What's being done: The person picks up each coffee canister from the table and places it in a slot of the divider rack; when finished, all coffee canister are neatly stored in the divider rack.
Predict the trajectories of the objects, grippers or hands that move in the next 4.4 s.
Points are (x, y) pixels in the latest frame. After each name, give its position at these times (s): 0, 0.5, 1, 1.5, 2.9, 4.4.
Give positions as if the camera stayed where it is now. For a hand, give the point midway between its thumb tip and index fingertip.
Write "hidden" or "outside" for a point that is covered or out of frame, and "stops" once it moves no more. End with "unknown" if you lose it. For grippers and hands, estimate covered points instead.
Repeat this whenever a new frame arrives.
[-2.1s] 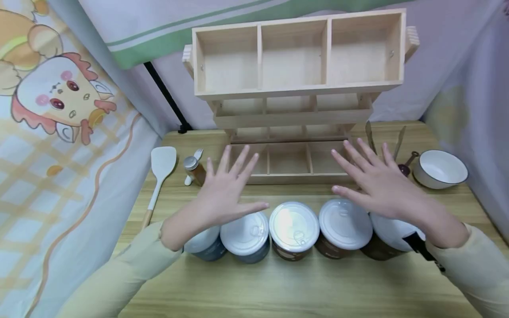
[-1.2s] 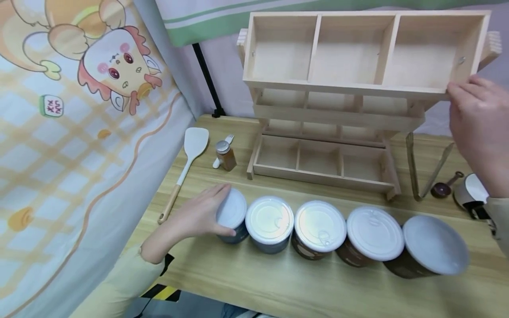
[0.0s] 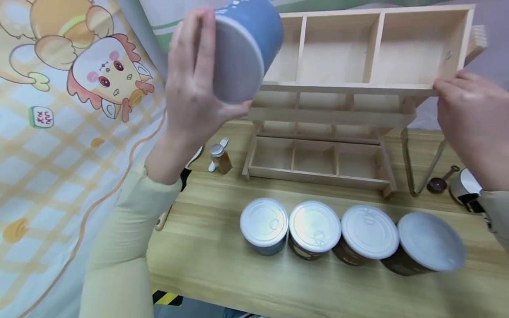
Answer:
blue coffee canister: (243, 49) (267, 51) (269, 42) (259, 45) stops
blue coffee canister: (265, 226) (265, 226) (265, 226) (265, 226) (318, 94) (349, 46)
left hand: (230, 61) (259, 48) (266, 35) (279, 181) (294, 119) (348, 46)
right hand: (437, 83) (441, 89) (440, 88) (438, 88) (439, 95) (438, 94)

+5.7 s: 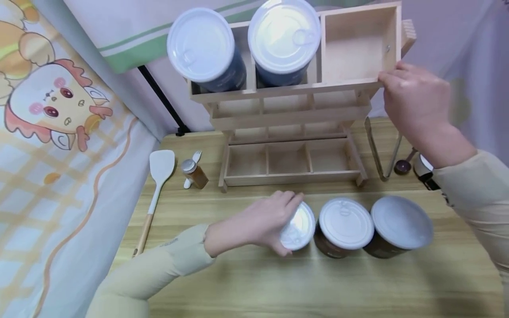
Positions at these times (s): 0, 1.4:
brown coffee canister: (293, 229) (371, 53)
left hand: (292, 221) (367, 60)

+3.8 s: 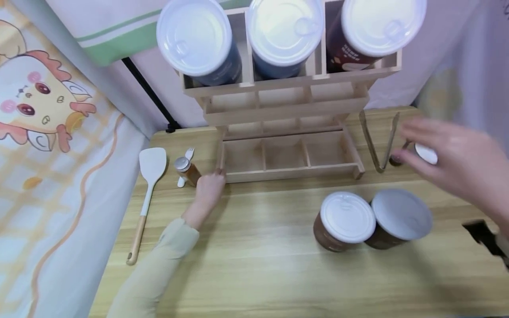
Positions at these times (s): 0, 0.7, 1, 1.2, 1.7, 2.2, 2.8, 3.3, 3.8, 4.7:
brown coffee canister: (344, 222) (344, 222) (344, 222) (344, 222) (344, 222) (344, 222) (344, 222) (344, 222) (338, 223) (286, 159)
brown coffee canister: (398, 218) (395, 219) (390, 173) (361, 143) (333, 147) (324, 144) (323, 144) (325, 140) stops
right hand: (387, 143) (381, 210) (386, 176) (362, 160) (335, 156) (321, 143) (319, 141) (319, 149) (331, 218) (283, 168)

